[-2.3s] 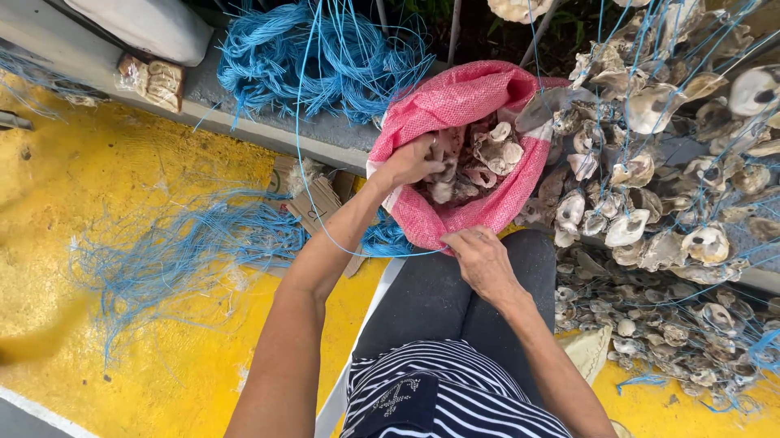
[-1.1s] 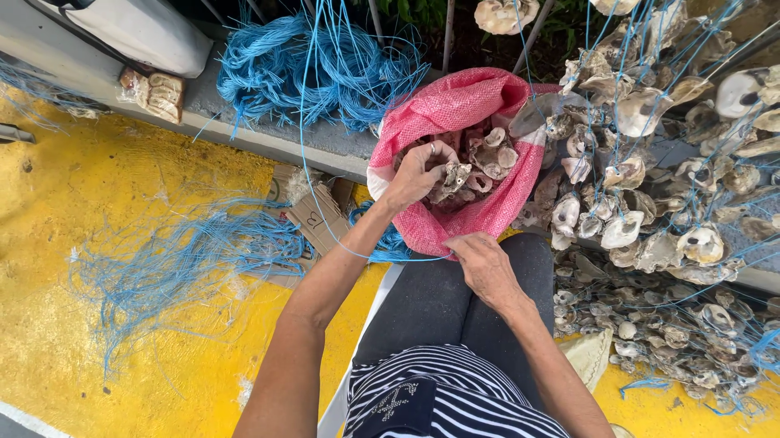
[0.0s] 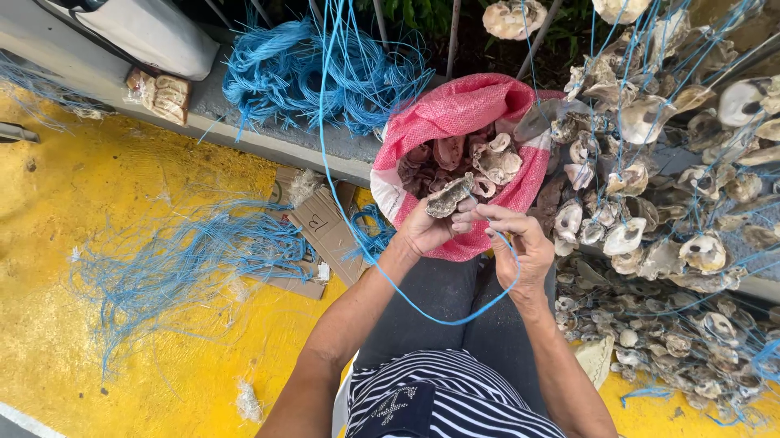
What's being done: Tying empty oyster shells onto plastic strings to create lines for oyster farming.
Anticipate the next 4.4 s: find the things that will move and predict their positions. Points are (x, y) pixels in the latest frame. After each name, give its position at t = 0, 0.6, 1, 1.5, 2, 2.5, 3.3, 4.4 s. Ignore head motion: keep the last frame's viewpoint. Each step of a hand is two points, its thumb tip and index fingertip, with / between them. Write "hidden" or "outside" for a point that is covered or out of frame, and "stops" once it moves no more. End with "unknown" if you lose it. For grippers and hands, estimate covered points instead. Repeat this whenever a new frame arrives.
blue plastic string: (420, 311) (431, 288) (431, 287) (417, 287) (418, 286) (434, 276) (441, 281) (452, 262)
rough gray oyster shell: (450, 196) (438, 183) hidden hidden hidden hidden hidden hidden
white oval oyster shell with large hole: (484, 186) (484, 186) (484, 186) (484, 186) (482, 191) (473, 214) (466, 205) (440, 222)
left hand: (457, 192)/(462, 195) (440, 180)/(448, 176) (437, 170)/(438, 153) (472, 194)/(474, 173) (475, 206)/(463, 192) (468, 217)/(469, 195) (465, 203)/(468, 188) (435, 215)/(438, 210)
right hand: (487, 228)/(496, 224) (514, 239)/(522, 235) (515, 249)/(521, 244) (507, 253)/(510, 249) (512, 253)/(514, 248) (519, 255)/(522, 248) (514, 240)/(520, 236) (530, 241)/(533, 237)

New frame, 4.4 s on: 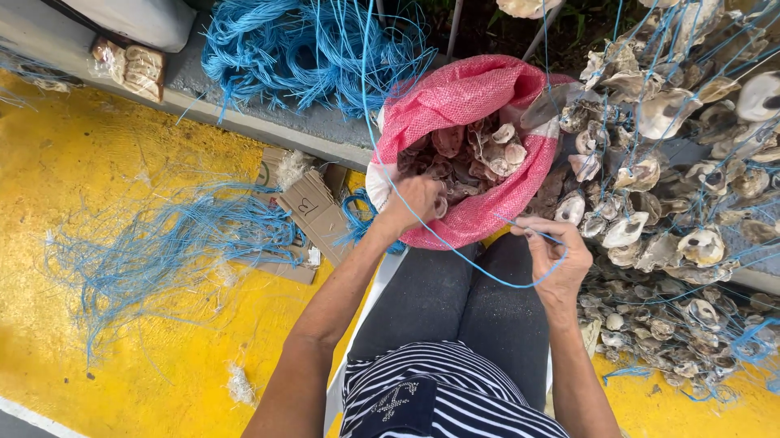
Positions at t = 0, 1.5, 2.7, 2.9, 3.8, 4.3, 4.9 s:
blue plastic string: (451, 249) (397, 248) (379, 240) (381, 239) (400, 257) (404, 256) (407, 259)
white oval oyster shell with large hole: (438, 207) (440, 195) hidden hidden (445, 211) (444, 196) (445, 190)
left hand: (432, 199)/(435, 194) (447, 166)/(445, 169) (427, 172)/(429, 168) (429, 173)/(434, 167) (460, 188)/(457, 188) (442, 170)/(431, 165) (448, 166)/(434, 149)
right hand: (531, 228)/(534, 224) (506, 212)/(505, 202) (482, 243)/(480, 231) (481, 244)/(479, 231) (490, 210)/(491, 187) (491, 222)/(489, 211) (493, 225)/(490, 212)

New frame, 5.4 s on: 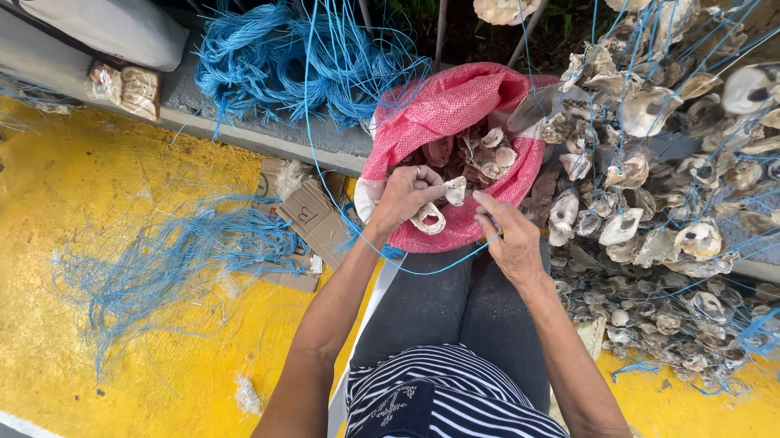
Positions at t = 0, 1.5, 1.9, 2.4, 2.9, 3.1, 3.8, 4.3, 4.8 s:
blue plastic string: (396, 266) (389, 269) (393, 268) (395, 264) (386, 241) (390, 211) (418, 228) (379, 284) (387, 236)
white oval oyster shell with large hole: (428, 219) (424, 213) (444, 195) (426, 203) (424, 220) (426, 222) (434, 208) (435, 226) (419, 235)
small round gray oyster shell: hidden hidden hidden hidden (455, 191) (461, 192) (473, 174) (465, 198) (466, 191)
left hand: (442, 190)/(440, 189) (428, 180)/(423, 172) (443, 164)/(428, 150) (435, 172)/(420, 157) (450, 185)/(449, 192) (453, 182)/(451, 200) (440, 160)/(445, 167) (449, 175)/(458, 178) (438, 198)/(434, 189)
right hand: (478, 218)/(478, 194) (474, 223)/(471, 212) (475, 226)/(473, 214) (478, 228)/(475, 217) (470, 207)/(470, 184) (470, 196)/(472, 178) (486, 185)/(483, 173) (471, 217)/(465, 203) (477, 198)/(474, 189)

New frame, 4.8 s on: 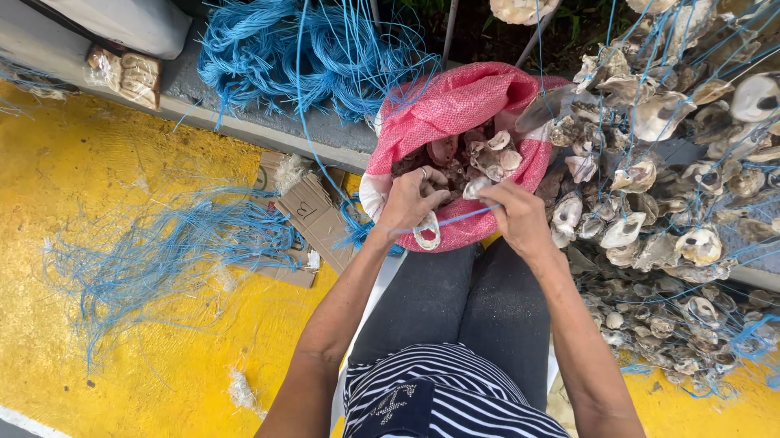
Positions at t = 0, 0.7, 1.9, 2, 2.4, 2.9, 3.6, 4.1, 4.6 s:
white oval oyster shell with large hole: (427, 231) (419, 252) hidden hidden hidden hidden (426, 193) (452, 164) (455, 167)
small round gray oyster shell: (478, 187) (462, 209) (474, 218) (475, 218) (473, 221) stops
left hand: (447, 195)/(443, 185) (427, 215)/(426, 213) (450, 152)/(439, 131) (438, 157)/(445, 137) (443, 198)/(444, 195) (437, 194)/(438, 194) (449, 167)/(450, 154) (479, 141)/(482, 143) (472, 139)/(484, 134)
right hand: (489, 195)/(486, 187) (480, 210)/(465, 206) (495, 232)/(480, 220) stops

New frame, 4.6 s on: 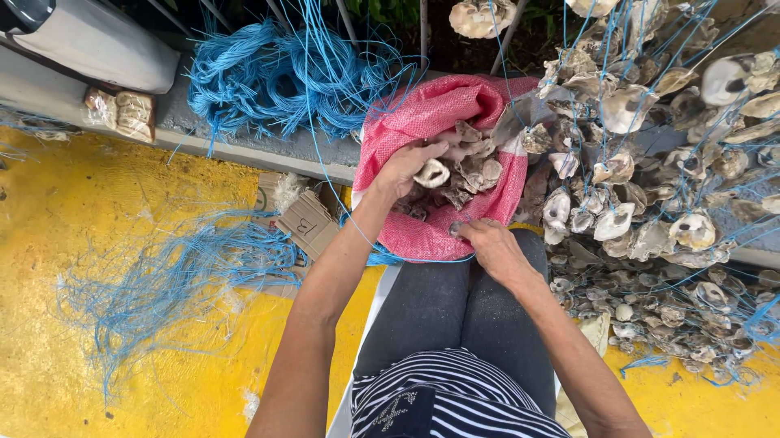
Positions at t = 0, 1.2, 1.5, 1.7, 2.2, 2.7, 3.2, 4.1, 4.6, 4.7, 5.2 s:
blue plastic string: (384, 252) (386, 256) (386, 257) (386, 255) (388, 257) (389, 261) (391, 256) (380, 259) (421, 234) (427, 226) (432, 217)
white oval oyster shell with large hole: (431, 174) (403, 244) (404, 246) (402, 238) (404, 203) (408, 201) (402, 221) (424, 225) (447, 211) (454, 215) (451, 205)
left hand: (445, 146)/(457, 140) (427, 216)/(424, 218) (425, 217)/(423, 219) (425, 211)/(420, 214) (419, 169)/(410, 153) (417, 168)/(407, 156) (416, 190)/(418, 178) (449, 193)/(446, 197) (428, 171)/(442, 183) (433, 175)/(443, 185) (436, 184)/(444, 181)
right hand: (477, 238)/(463, 229) (476, 240)/(461, 231) (474, 239)/(461, 231) (476, 239)/(461, 230) (478, 238)/(466, 231) (477, 233)/(468, 221) (480, 235)/(469, 223) (480, 207)/(472, 184) (469, 211)/(467, 208) (468, 212)/(462, 209) (460, 215)/(454, 214)

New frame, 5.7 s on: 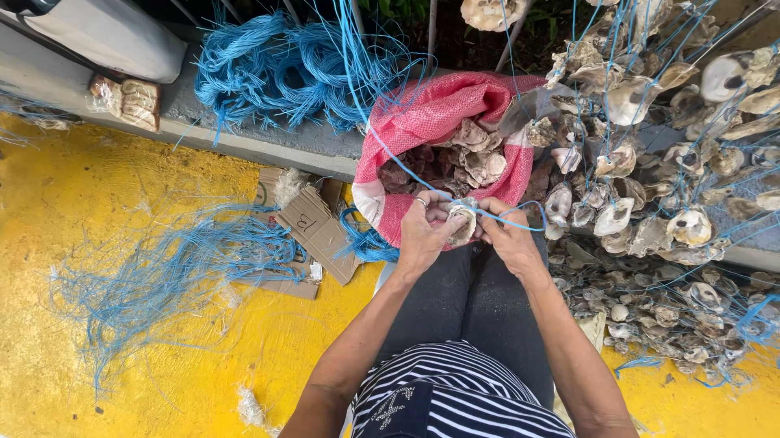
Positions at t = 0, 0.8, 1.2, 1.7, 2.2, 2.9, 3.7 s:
blue plastic string: (451, 201) (439, 226) (481, 285) (433, 308) (427, 327) (493, 239) (454, 299)
white oval oyster shell with large hole: (459, 224) (458, 226) (453, 212) (464, 209) (472, 218) (489, 231) (485, 225)
left hand: (463, 217)/(448, 200) (455, 217)/(448, 215) (440, 203)/(439, 203) (447, 207)/(446, 207) (455, 211)/(456, 214) (466, 222)/(461, 207) (462, 220)/(455, 204)
right hand: (477, 213)/(470, 215) (469, 218)/(463, 221) (527, 226)/(511, 220) (487, 233)/(472, 226) (485, 237)/(471, 228) (501, 226)/(507, 220) (499, 218)/(507, 211)

